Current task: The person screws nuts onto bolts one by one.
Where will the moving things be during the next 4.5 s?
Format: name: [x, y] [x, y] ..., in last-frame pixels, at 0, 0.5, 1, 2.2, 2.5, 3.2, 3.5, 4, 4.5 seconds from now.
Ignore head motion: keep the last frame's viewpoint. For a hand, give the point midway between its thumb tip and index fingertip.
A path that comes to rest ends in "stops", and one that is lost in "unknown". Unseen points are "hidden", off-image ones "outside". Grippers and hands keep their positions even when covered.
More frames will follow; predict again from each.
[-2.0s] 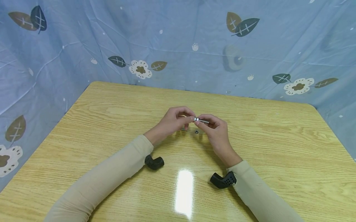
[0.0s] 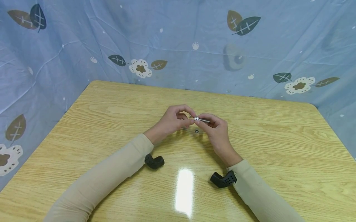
large silver socket-head bolt: [202, 120] [202, 120] [201, 121] [197, 115] [196, 115] [194, 120] [194, 121] [193, 123] [192, 123]
large silver hex nut: [197, 119] [198, 119] [197, 120] [192, 115] [191, 115] [190, 119] [190, 120] stops
left hand: [196, 118] [196, 118] [196, 118] [192, 114] [191, 113] [190, 118] [190, 120] [188, 122] [188, 122]
right hand: [197, 119] [197, 120] [197, 121] [203, 115] [205, 115] [201, 120] [201, 122] [198, 123] [197, 123]

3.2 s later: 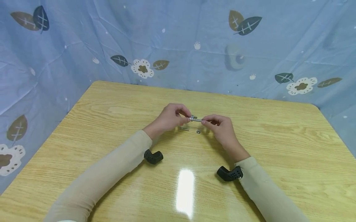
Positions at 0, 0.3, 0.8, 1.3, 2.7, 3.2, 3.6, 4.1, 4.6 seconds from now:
left hand: [192, 119] [192, 120] [190, 122] [189, 122] [183, 128] stops
right hand: [203, 121] [202, 122] [200, 124] [199, 124] [200, 132] stops

